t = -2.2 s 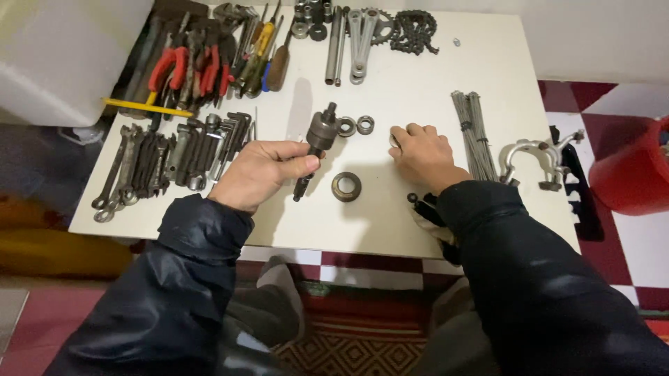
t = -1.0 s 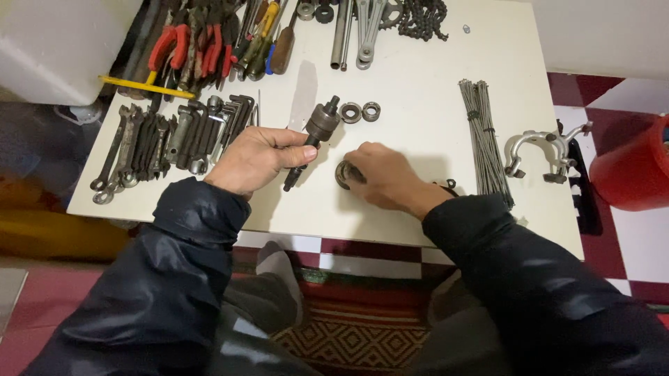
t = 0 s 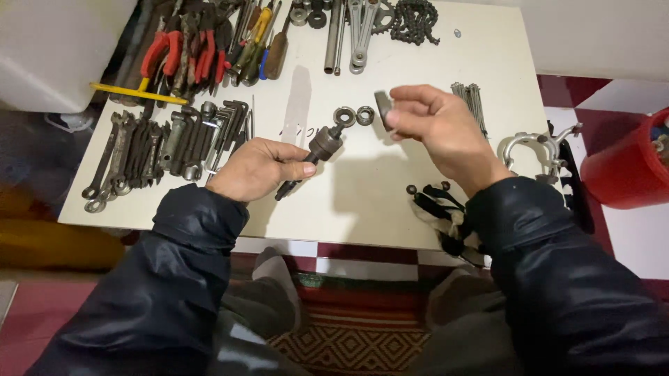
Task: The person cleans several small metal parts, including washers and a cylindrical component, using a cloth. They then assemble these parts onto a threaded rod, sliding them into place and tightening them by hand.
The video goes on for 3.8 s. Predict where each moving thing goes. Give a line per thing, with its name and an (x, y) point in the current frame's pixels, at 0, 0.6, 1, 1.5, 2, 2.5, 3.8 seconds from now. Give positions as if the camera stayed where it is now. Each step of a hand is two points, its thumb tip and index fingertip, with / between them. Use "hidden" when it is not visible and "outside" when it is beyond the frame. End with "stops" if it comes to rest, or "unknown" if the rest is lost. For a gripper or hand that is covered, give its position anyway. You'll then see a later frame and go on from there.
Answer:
dark steel axle spindle: (310, 162) (323, 174) (325, 168) (333, 165) (340, 165) (346, 164) (362, 153)
large dark metal bearing cup: (384, 111) (345, 152) (345, 148) (360, 148) (371, 151) (374, 151) (397, 137)
wide silvery metal washer: (389, 110) (355, 148) (357, 144) (364, 144) (372, 147) (378, 146) (394, 130)
left hand: (314, 171)/(314, 161) (326, 183)/(328, 172) (326, 181)/(327, 169) (334, 181)/(336, 168) (342, 179)/(343, 165) (348, 185)/(350, 170) (370, 168)/(371, 156)
right hand: (384, 115)/(391, 95) (353, 173)/(351, 129) (352, 167)/(355, 128) (351, 167)/(358, 128) (374, 168)/(372, 132) (374, 175)/(377, 127) (383, 162)/(397, 108)

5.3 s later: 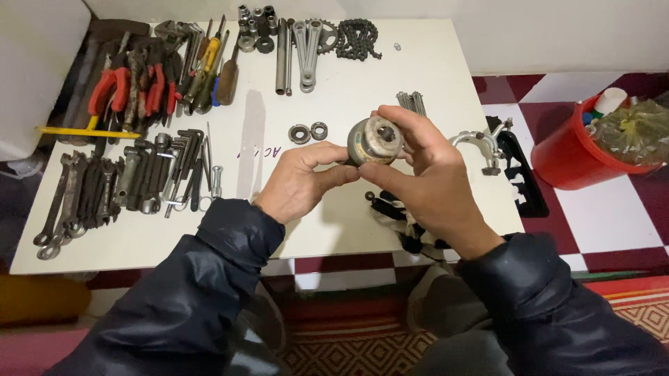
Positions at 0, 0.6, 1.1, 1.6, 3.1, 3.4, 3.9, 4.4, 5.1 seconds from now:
dark steel axle spindle: (349, 160) (349, 159) (333, 153) (333, 153) (349, 161) (350, 164) (351, 166) (354, 169) (357, 175)
large dark metal bearing cup: (367, 143) (366, 146) (348, 136) (349, 138) (369, 147) (372, 151) (376, 152) (380, 156) (383, 164)
wide silvery metal washer: (382, 137) (378, 140) (358, 125) (358, 128) (381, 141) (384, 145) (388, 147) (392, 151) (394, 159)
small dark nut: hidden hidden (401, 189) hidden (389, 131) (389, 138) (389, 142) (394, 146) hidden
left hand: (358, 173)/(366, 157) (357, 173)/(365, 158) (344, 164)/(347, 148) (342, 165)/(345, 149) (354, 175)/(359, 157) (354, 177)/(360, 158) (356, 177)/(361, 157) (358, 180)/(362, 162) (358, 183)/(363, 165)
right hand: (365, 169)/(380, 113) (373, 162)/(377, 117) (410, 187)/(409, 179) (409, 175)/(407, 171) (391, 136)/(391, 118) (392, 140)/(384, 124) (392, 141)/(387, 128) (396, 143)/(392, 132) (397, 142)/(397, 148)

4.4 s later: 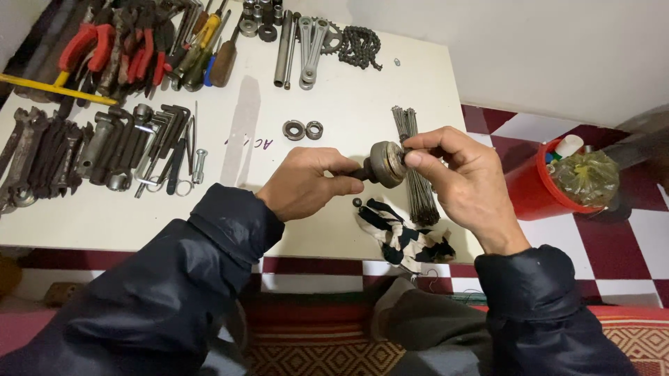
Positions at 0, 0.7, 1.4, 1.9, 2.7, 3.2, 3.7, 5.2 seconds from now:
dark steel axle spindle: (356, 173) (358, 179) (357, 183) stops
large dark metal bearing cup: (384, 164) (385, 172) (384, 175) (386, 179) stops
wide silvery metal washer: (396, 161) (397, 169) (396, 173) (397, 176) stops
small dark nut: (407, 157) hidden hidden hidden hidden hidden hidden (405, 179)
left hand: (358, 185)/(365, 167) (358, 188)/(365, 171) (358, 191)/(358, 177) stops
right hand: (407, 153)/(405, 143) (408, 153)/(406, 158) (413, 162)/(407, 175) (404, 163)/(408, 178) (411, 176)/(404, 181) (411, 178)/(409, 176) stops

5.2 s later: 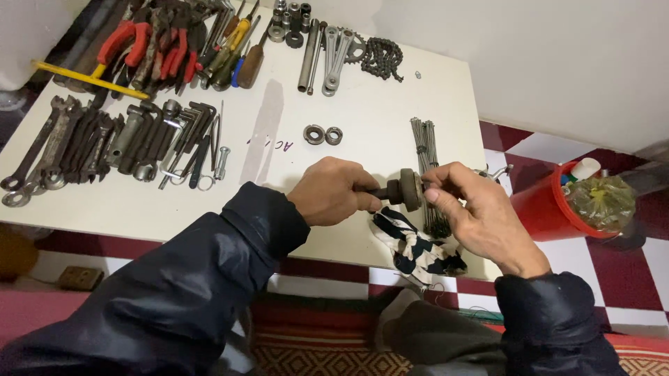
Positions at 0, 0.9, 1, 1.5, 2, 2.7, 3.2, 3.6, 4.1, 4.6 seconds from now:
left hand: (379, 201)/(379, 188) (377, 204)/(374, 191) (375, 202)/(373, 188) (375, 199)/(371, 187) (371, 198)/(361, 189) (376, 203)/(365, 190) (378, 204)/(375, 194) (380, 198)/(372, 188) (378, 208)/(379, 204) (368, 207)/(364, 193)
right hand: (429, 189)/(426, 183) (427, 191)/(423, 184) (425, 193)/(423, 191) (425, 192)/(423, 183) (420, 193)/(415, 201) (420, 197)/(413, 207) (432, 198)/(425, 195) (426, 195)/(423, 190) (432, 195)/(423, 179) (419, 199)/(417, 196)

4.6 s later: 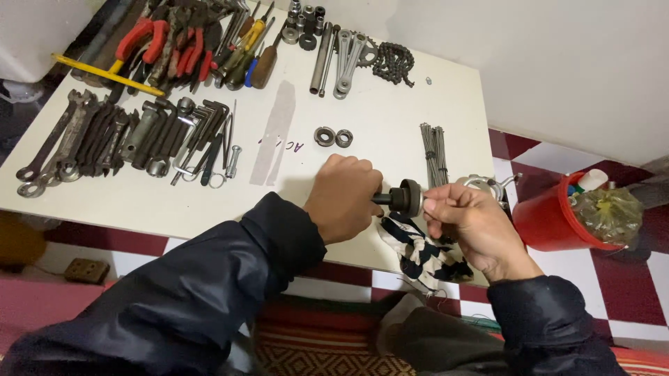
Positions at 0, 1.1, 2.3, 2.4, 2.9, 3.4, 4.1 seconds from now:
dark steel axle spindle: (380, 198) (390, 176) (356, 208) (345, 222) (294, 245) (261, 193) (258, 193)
large dark metal bearing cup: (410, 198) (413, 137) hidden hidden hidden (228, 230) (226, 228)
wide silvery metal washer: (418, 198) (418, 130) hidden hidden hidden hidden hidden
left hand: (374, 209)/(371, 195) (407, 173)/(403, 173) (355, 224)/(372, 194) (345, 237)/(355, 211) (300, 256)/(299, 242) (261, 203)/(258, 200) (254, 198)/(254, 202)
right hand: (426, 203)/(424, 200) (450, 171)/(436, 167) (381, 238)/(371, 238) (371, 251)/(360, 254) (338, 259)/(327, 266) (358, 154)/(368, 131) (345, 148)/(355, 136)

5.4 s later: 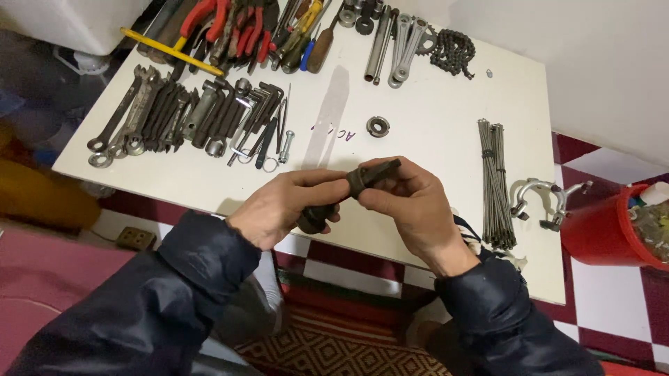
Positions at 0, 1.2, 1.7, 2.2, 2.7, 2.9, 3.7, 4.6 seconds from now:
dark steel axle spindle: (345, 190) (330, 169) (335, 177) (351, 191) (371, 182) (381, 179) (407, 189) (405, 198)
large dark metal bearing cup: (310, 221) (295, 206) (300, 213) (314, 220) (330, 215) (339, 212) (364, 218) (361, 224)
flanged metal bearing cup: (377, 126) (378, 129) (388, 138) (376, 177) (403, 164) (418, 161) (442, 172) (440, 185)
small metal bearing ring: (358, 182) (344, 159) (352, 166) (363, 183) (385, 174) (398, 171) (426, 180) (423, 191)
small dark nut: (430, 210) (430, 210) (430, 210) (430, 210) (430, 210) (430, 210) (430, 210) (456, 194)
black and white cloth: (470, 240) (470, 240) (470, 240) (470, 240) (470, 240) (464, 246) (486, 205) (473, 228)
left hand: (355, 183)/(355, 181) (326, 175)/(333, 165) (338, 183)/(343, 170) (358, 193)/(357, 175) (366, 188)/(381, 170) (380, 187)/(391, 168) (408, 194)/(417, 178) (410, 203)/(410, 185)
right hand: (359, 195)/(363, 166) (376, 139)/(377, 123) (402, 149)/(383, 122) (393, 195)/(378, 154) (448, 174)/(435, 158) (445, 247)/(453, 197) (470, 195)/(497, 181) (455, 197)/(454, 191)

